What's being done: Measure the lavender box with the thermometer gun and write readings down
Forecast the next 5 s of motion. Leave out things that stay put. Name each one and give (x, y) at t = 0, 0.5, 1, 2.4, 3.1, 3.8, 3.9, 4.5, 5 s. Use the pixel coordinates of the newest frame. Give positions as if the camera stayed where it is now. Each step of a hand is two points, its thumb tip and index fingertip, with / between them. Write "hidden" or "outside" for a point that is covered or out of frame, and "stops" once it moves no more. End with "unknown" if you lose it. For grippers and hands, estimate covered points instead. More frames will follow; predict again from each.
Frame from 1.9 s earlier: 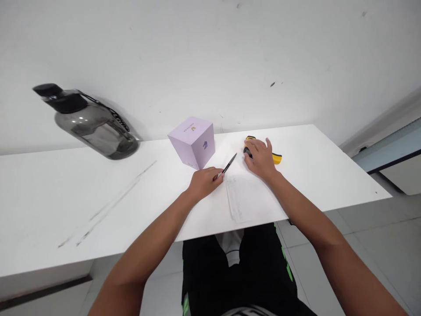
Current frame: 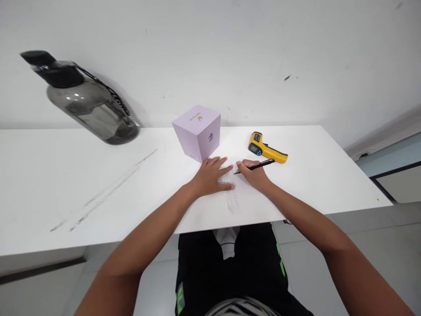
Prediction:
lavender box: (197, 132) (197, 132) (197, 132) (208, 139) (210, 141) (211, 140) (210, 140) (210, 138) (203, 133)
yellow thermometer gun: (264, 148) (264, 148) (264, 148) (238, 156) (241, 156) (264, 142) (265, 142) (269, 140) (256, 143)
black pen: (255, 166) (257, 165) (260, 164) hidden hidden (241, 168) stops
left hand: (234, 188)/(233, 166) (234, 187)/(233, 167) (230, 180)/(231, 166) (216, 151)/(196, 142) (216, 154)/(199, 140) (209, 147)/(196, 140) (209, 148)/(196, 140) (210, 147)/(196, 140) (214, 151)/(187, 135)
right hand: (237, 162)/(241, 174) (239, 161)/(242, 173) (241, 156)/(240, 165) (244, 161)/(232, 167) (251, 161)/(234, 165) (259, 143)/(259, 149) (257, 143)/(259, 148) (254, 148)/(260, 146) (246, 157)/(247, 145)

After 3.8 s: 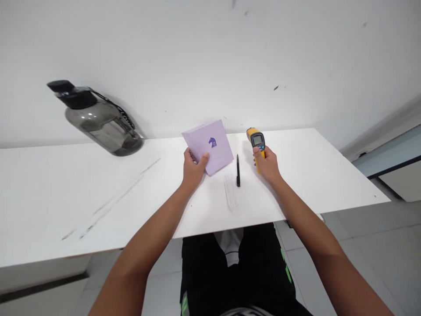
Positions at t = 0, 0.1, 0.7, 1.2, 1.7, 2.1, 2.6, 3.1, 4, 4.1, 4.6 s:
lavender box: (209, 147) (208, 147) (208, 145) (202, 141) (198, 140) stops
black pen: (238, 171) (238, 171) (238, 171) (238, 171) (238, 171) (238, 171) (239, 160) (254, 171) (247, 172) stops
left hand: (207, 153)/(195, 148) (207, 154)/(195, 148) (208, 153)/(195, 148) (212, 157)/(187, 143) (222, 169)/(217, 156) (232, 188)/(230, 173) (232, 188)/(231, 173) (233, 188)/(224, 168) (234, 188)/(225, 173) stops
right hand: (253, 147)/(254, 153) (251, 147)/(254, 152) (249, 152)/(254, 150) (241, 161)/(243, 150) (251, 154)/(257, 142) (251, 154)/(255, 146) (242, 160)/(239, 160) (234, 166)/(235, 176) (230, 171)/(241, 180) stops

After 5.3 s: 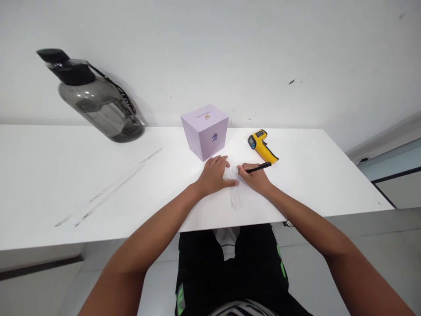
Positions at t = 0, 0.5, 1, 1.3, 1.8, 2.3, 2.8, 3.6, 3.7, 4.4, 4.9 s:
lavender box: (205, 132) (205, 132) (205, 132) (205, 132) (205, 128) (206, 139) (209, 136) (211, 138) (212, 138) (201, 130) (203, 129)
yellow thermometer gun: (261, 146) (261, 146) (259, 140) (259, 143) (285, 134) (236, 147) (235, 152) (238, 151) (238, 151) (249, 143) (248, 142)
black pen: (255, 169) (267, 166) (247, 182) stops
left hand: (238, 184)/(230, 168) (235, 185)/(229, 169) (235, 184)/(230, 169) (235, 180)/(233, 158) (212, 148)/(184, 129) (210, 144)/(189, 136) (211, 145)/(191, 136) (215, 149)/(194, 135) (215, 148)/(194, 135) (211, 147)/(181, 129) (213, 148)/(183, 129)
right hand: (238, 167)/(249, 176) (246, 157)/(246, 162) (256, 154)/(255, 144) (255, 152)/(265, 146) (268, 145)/(278, 141) (228, 157)/(224, 151) (226, 163)/(226, 160) (230, 165)/(228, 159) (230, 164)/(227, 158) (237, 154)/(242, 146) (236, 155)/(242, 145)

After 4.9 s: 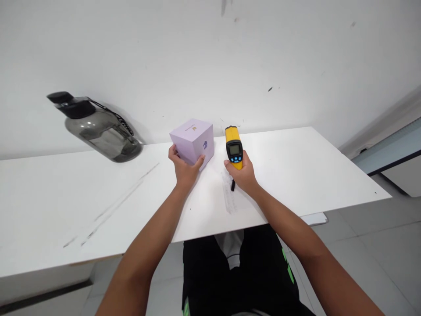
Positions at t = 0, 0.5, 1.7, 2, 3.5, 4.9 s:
yellow thermometer gun: (234, 149) (234, 149) (246, 149) stops
black pen: (233, 184) (233, 184) (233, 184) (229, 172) (247, 173) (249, 172)
left hand: (205, 158)/(175, 144) (205, 158)/(173, 145) (230, 194)/(224, 168) stops
right hand: (225, 162)/(230, 152) (225, 162)/(230, 153) (244, 159)/(236, 156) (239, 161)/(234, 158) (230, 175)/(234, 182) (231, 174)/(236, 182)

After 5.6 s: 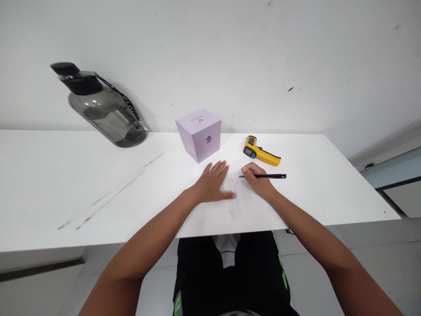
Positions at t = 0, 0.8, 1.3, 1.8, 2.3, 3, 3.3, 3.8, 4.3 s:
lavender box: (199, 134) (199, 134) (199, 133) (199, 136) (205, 140) (207, 140) stops
yellow thermometer gun: (258, 152) (258, 152) (258, 152) (257, 146) (229, 155) (230, 156) (230, 155) (246, 147) (251, 146)
black pen: (263, 176) (260, 183) (238, 192) stops
left hand: (238, 197)/(230, 166) (236, 192)/(230, 166) (209, 150)/(174, 133) (206, 145)/(188, 141) (205, 147)/(195, 146) (209, 150)/(197, 146) stops
right hand: (242, 168)/(244, 174) (242, 168)/(242, 171) (250, 166)/(245, 158) (248, 152)/(258, 154) (228, 159)/(226, 167) (229, 159)/(226, 166) (229, 159)/(227, 167) (234, 155)/(238, 153) (236, 154)/(241, 152)

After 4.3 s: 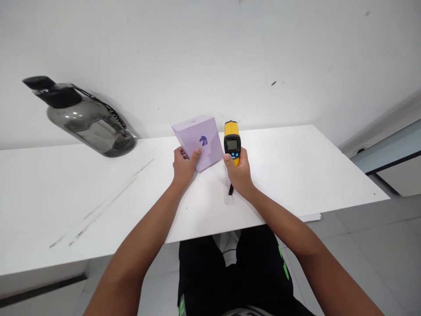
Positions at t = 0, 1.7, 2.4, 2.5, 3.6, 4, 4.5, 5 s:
lavender box: (198, 142) (191, 136) stops
yellow thermometer gun: (232, 143) (251, 144) (244, 147) stops
black pen: (231, 189) (231, 189) (231, 189) (223, 189) (250, 171) stops
left hand: (198, 150)/(186, 149) (201, 151)/(172, 140) (225, 181)/(227, 174) (224, 181)/(228, 173) (224, 180)/(224, 174) stops
right hand: (224, 153)/(230, 150) (249, 152)/(256, 143) (240, 160)/(233, 157) (236, 173)/(232, 174) (231, 169)/(234, 180) stops

